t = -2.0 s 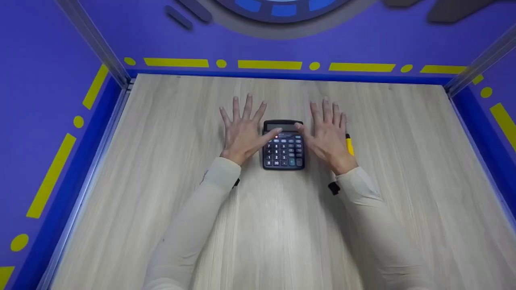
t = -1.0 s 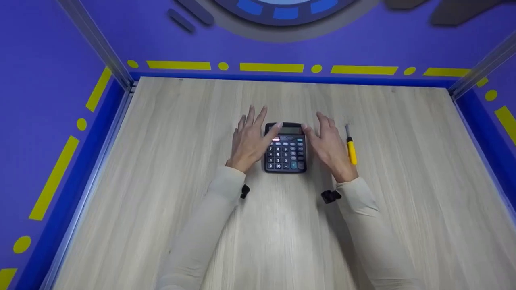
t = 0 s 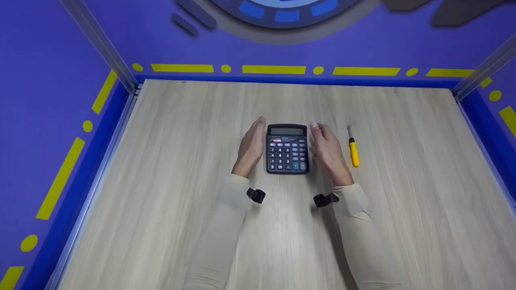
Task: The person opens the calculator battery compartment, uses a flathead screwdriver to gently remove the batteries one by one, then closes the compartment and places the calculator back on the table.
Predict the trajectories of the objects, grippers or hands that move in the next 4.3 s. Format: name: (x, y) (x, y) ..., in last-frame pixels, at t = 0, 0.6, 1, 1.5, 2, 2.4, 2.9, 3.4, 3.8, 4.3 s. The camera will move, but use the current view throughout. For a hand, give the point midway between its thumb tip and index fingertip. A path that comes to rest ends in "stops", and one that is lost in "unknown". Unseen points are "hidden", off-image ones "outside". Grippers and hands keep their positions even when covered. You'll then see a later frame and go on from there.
left hand: (265, 122) (266, 129) (264, 130) (268, 132) (268, 135) (267, 133) (271, 135) (273, 134) (276, 132) (277, 130)
right hand: (317, 127) (318, 132) (312, 137) (310, 141) (307, 143) (309, 139) (311, 137) (312, 132) (315, 132) (316, 129)

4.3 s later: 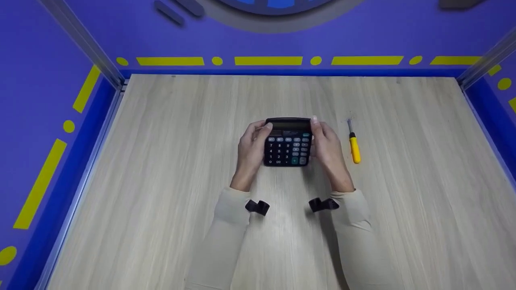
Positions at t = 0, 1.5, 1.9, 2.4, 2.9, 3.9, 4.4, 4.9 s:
left hand: (272, 126) (270, 129) (271, 130) (270, 128) (269, 132) (268, 140) (272, 143) (273, 146)
right hand: (314, 125) (314, 125) (314, 126) (313, 128) (310, 131) (308, 142) stops

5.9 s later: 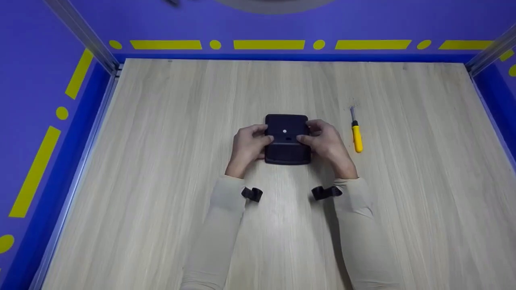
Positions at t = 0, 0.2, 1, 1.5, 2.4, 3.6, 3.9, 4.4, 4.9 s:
left hand: (273, 135) (273, 135) (275, 137) (279, 141) stops
right hand: (307, 133) (307, 133) (306, 133) (299, 134) (291, 145) (291, 143) (291, 142) (293, 140) (304, 136)

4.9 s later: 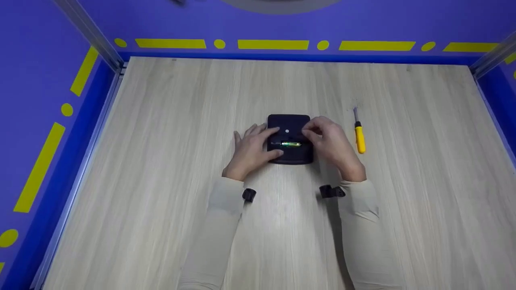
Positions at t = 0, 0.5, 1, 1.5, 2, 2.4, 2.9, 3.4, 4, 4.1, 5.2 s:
black battery cover: (302, 138) (320, 136) (325, 141) (324, 145) stops
right hand: (307, 136) (324, 133) (330, 138) (328, 142) (328, 142) (328, 142) (327, 141) (328, 137) (339, 130) (343, 128) (361, 143)

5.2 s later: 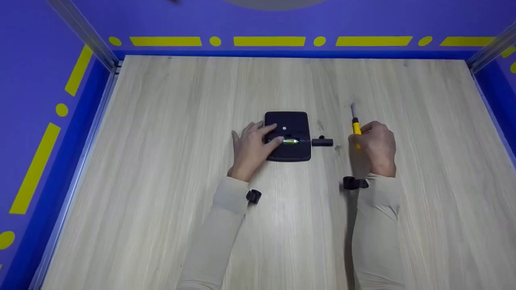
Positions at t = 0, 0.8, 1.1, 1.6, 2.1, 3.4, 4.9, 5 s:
yellow-handled screwdriver: (356, 126) (359, 124) (365, 119) (375, 113) (374, 112) (371, 113) (339, 115) (337, 116)
right hand: (358, 139) (364, 137) (373, 128) (382, 114) (380, 108) (381, 104) (348, 103) (347, 103)

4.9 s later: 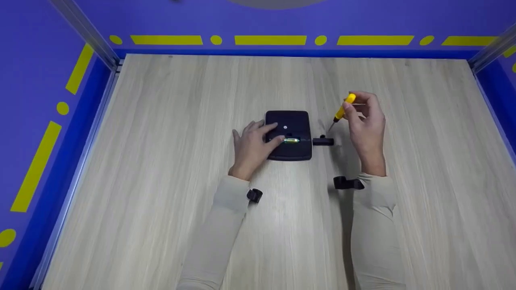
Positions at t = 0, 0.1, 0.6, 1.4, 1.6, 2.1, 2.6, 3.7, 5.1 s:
yellow-handled screwdriver: (341, 114) (339, 114) (334, 113) (326, 115) (322, 117) (313, 120) (310, 120) (312, 121) (321, 123)
right hand: (349, 102) (348, 103) (342, 103) (334, 104) (330, 106) (320, 110) (315, 113) (319, 112) (334, 118)

